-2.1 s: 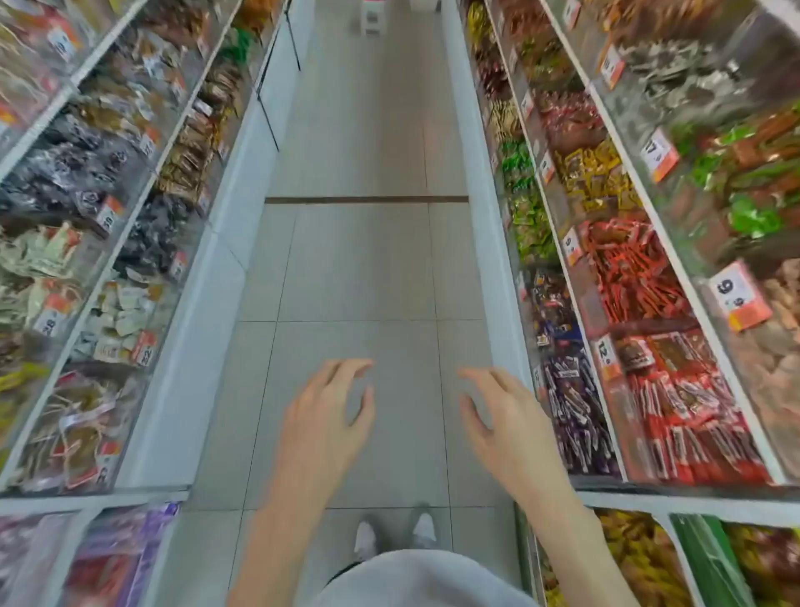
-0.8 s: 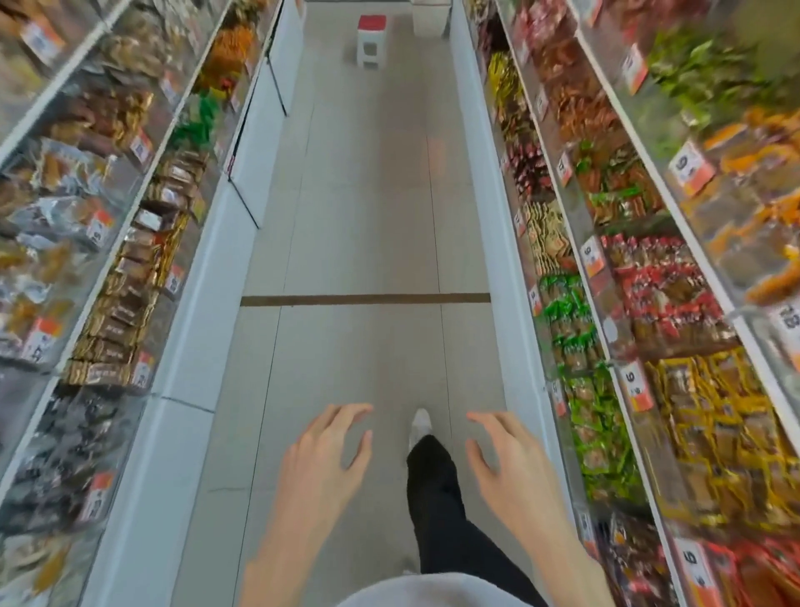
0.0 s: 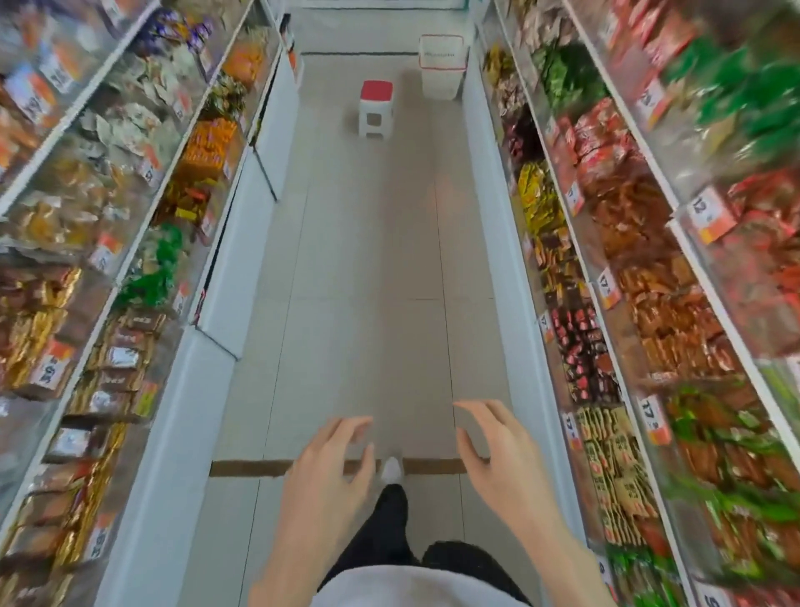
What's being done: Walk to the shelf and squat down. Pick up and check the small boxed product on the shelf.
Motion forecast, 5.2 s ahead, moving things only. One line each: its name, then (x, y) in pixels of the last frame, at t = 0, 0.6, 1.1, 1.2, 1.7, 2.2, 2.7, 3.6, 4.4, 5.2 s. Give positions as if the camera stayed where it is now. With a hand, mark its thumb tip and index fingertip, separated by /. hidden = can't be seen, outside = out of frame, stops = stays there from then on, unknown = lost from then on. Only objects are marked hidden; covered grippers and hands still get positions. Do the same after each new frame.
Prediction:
left hand: (370, 447)/(374, 425) (397, 146)/(400, 137) (392, 36)/(393, 31) (392, 12)/(393, 8) outside outside outside (475, 25)/(480, 22) (476, 22)/(480, 17) (476, 19)/(482, 12)
right hand: (460, 433)/(455, 404) (458, 160)/(457, 152) (442, 27)/(441, 23) (441, 10)/(440, 7) outside outside outside (478, 40)/(483, 39) (477, 28)/(480, 27) (479, 21)/(481, 19)

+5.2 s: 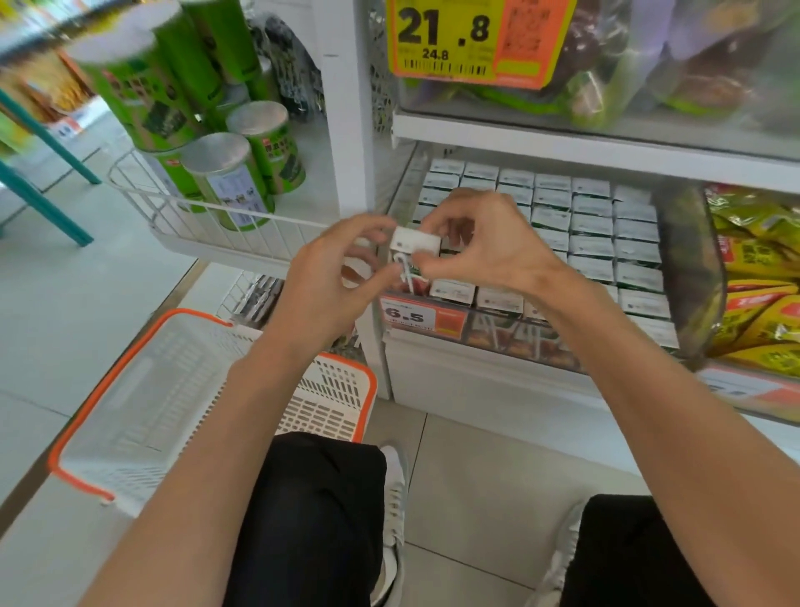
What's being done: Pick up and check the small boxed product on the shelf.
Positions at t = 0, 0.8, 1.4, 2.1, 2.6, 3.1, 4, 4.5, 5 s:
small apple juice carton: (412, 255) (503, 263) (501, 277) (493, 268) (489, 264) (487, 271) (490, 273) (497, 273) (511, 259)
left hand: (400, 269)/(394, 225) (472, 248)/(488, 244) (490, 262)/(484, 250) (477, 266)/(487, 242) (469, 269)/(469, 238) (476, 271)/(469, 248) (486, 280)/(483, 235) (491, 305)/(487, 240) (508, 333)/(508, 228)
right hand: (419, 263)/(421, 249) (519, 265)/(522, 258) (494, 292)/(503, 252) (499, 279)/(486, 265) (499, 274)/(501, 256) (495, 282)/(494, 258) (485, 297)/(490, 261) (482, 307)/(495, 243) (526, 246)/(503, 246)

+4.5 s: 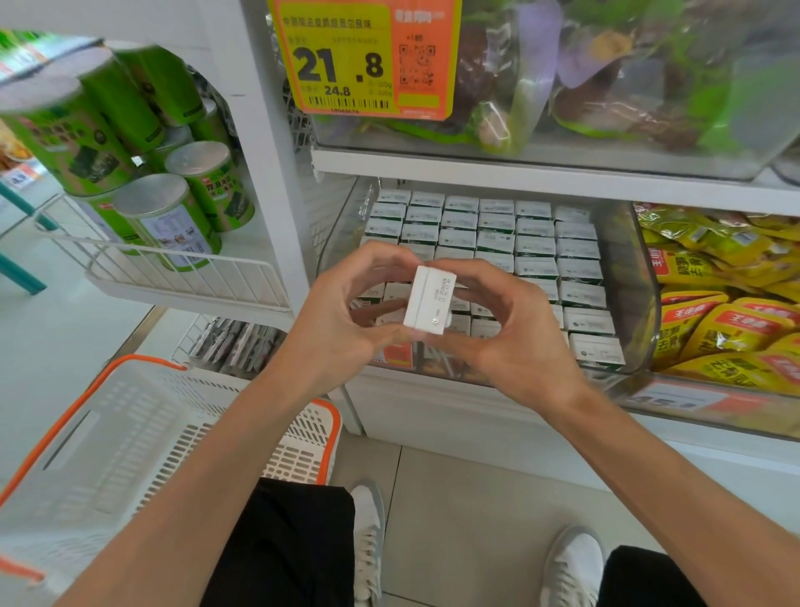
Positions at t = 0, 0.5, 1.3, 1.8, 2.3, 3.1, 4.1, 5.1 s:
small apple juice carton: (430, 300) (443, 285) (438, 293) (436, 277) (392, 273) (351, 306) (362, 315) hidden
small apple juice carton: hidden hidden hidden hidden (396, 324) hidden (401, 320) (453, 294)
left hand: (428, 334)/(418, 268) (446, 362)/(440, 255) (435, 332)/(435, 263) (419, 312)/(419, 253) (351, 286)/(356, 248) (345, 323)/(351, 295) (372, 312)/(379, 293) (421, 284)/(431, 255)
right hand: (422, 336)/(430, 270) (459, 271)/(442, 272) (459, 263)/(440, 270) (432, 310)/(453, 232) (399, 285)/(407, 259) (358, 321)/(362, 292) (415, 331)/(418, 311) (468, 291)/(475, 284)

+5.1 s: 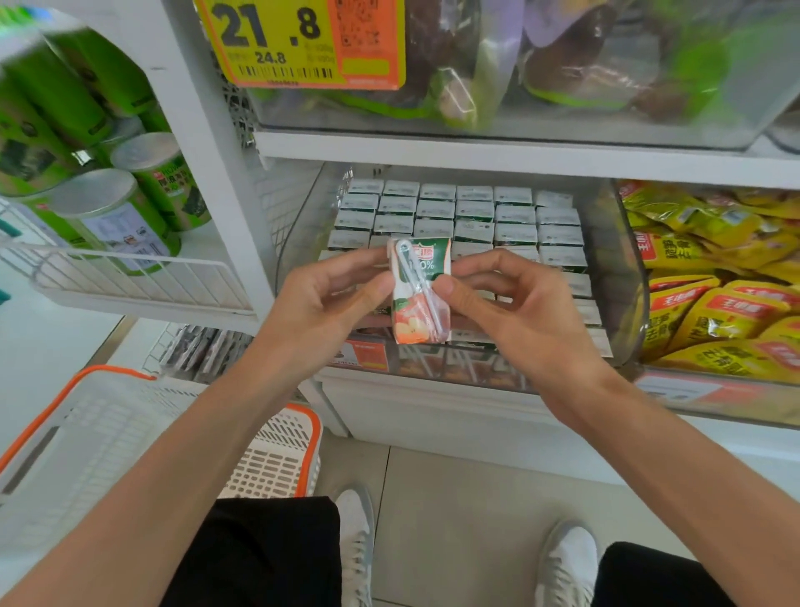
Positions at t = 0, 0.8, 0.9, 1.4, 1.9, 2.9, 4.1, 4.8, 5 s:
small apple juice carton: (421, 290) (412, 287) (409, 289) (411, 285) (402, 285) (410, 287) (418, 283) (419, 278) (428, 281)
left hand: (389, 280)/(400, 248) (392, 282)/(411, 256) (392, 285)/(407, 262) (376, 280)/(386, 254) (374, 286)/(400, 264) (398, 289)/(396, 256) (396, 295)/(394, 251) (412, 309)/(398, 251) (398, 279)/(406, 221)
right hand: (440, 286)/(449, 278) (430, 282)/(426, 264) (430, 286)/(417, 281) (433, 284)/(436, 265) (433, 287)/(433, 265) (416, 292)/(434, 263) (439, 279)/(429, 254) (426, 307)/(427, 257) (445, 262)/(448, 236)

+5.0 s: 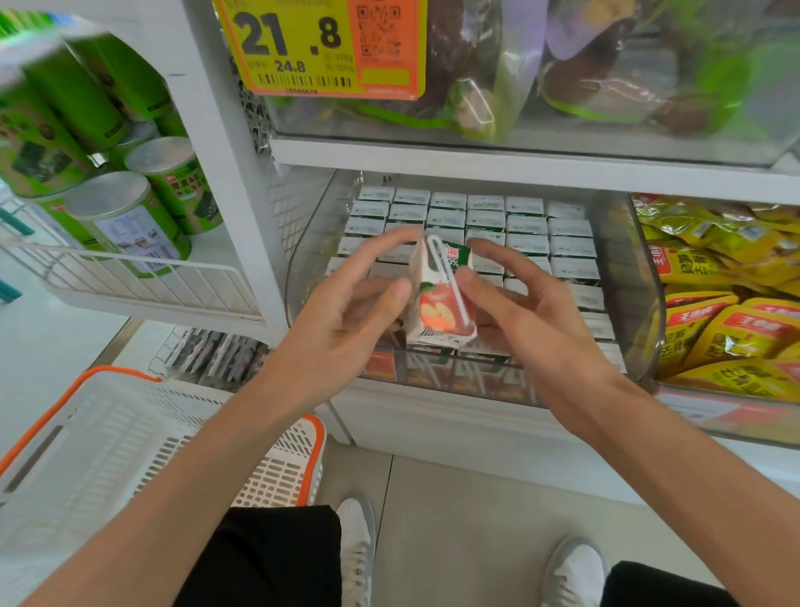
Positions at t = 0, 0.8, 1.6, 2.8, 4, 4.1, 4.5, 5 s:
small apple juice carton: (440, 292) (453, 300) (402, 280) (397, 338) stops
small apple juice carton: (482, 348) (482, 348) (482, 348) (431, 335) (466, 308) (471, 303) (490, 307) (481, 293)
left hand: (410, 289)/(419, 231) (416, 302)/(430, 237) (382, 300)/(385, 246) (416, 335)/(425, 308) (439, 280)/(454, 268) (438, 287)/(458, 267) (458, 294)/(483, 273) (458, 281)/(467, 247)
right hand: (457, 273)/(461, 246) (460, 257)/(427, 291) (407, 296)/(411, 249) (440, 350)/(436, 318) (486, 308)/(496, 290) (491, 303)/(500, 289) (518, 302)/(520, 294) (513, 294)/(500, 293)

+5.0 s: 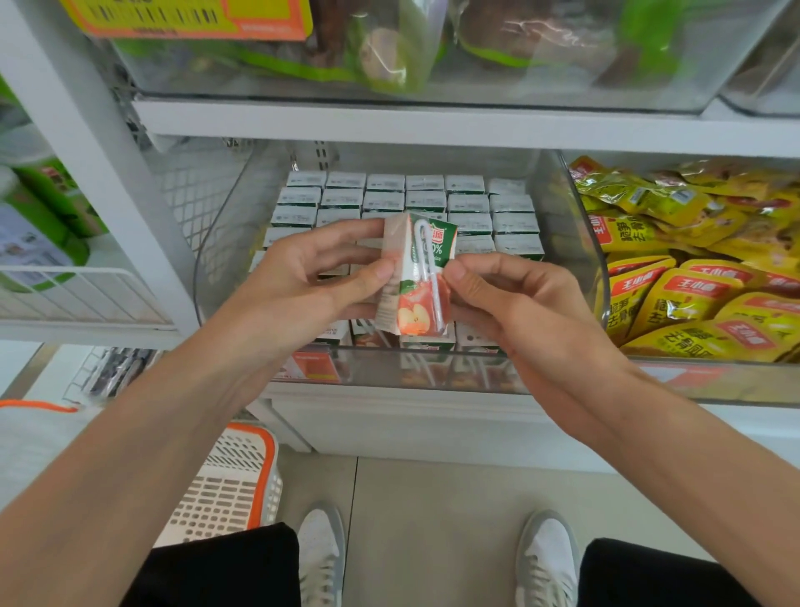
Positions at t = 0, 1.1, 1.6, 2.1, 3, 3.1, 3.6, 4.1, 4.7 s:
small apple juice carton: (416, 275) (397, 271) (405, 271) (407, 276) (413, 275) (415, 264) (415, 266) (428, 273) (426, 266)
left hand: (390, 263)/(399, 225) (389, 282)/(370, 268) (377, 278)/(378, 248) (388, 275)/(387, 250) (399, 292)/(397, 237) (395, 304)/(395, 242) (399, 306)/(391, 249) (381, 266)/(410, 210) (420, 312)/(428, 216)
right hand: (453, 275)/(440, 275) (433, 269)/(405, 269) (439, 278)/(435, 268) (426, 293)/(430, 256) (428, 296)/(427, 260) (427, 305)/(434, 254) (428, 302)/(434, 241) (455, 249)/(438, 235) (457, 257)/(425, 276)

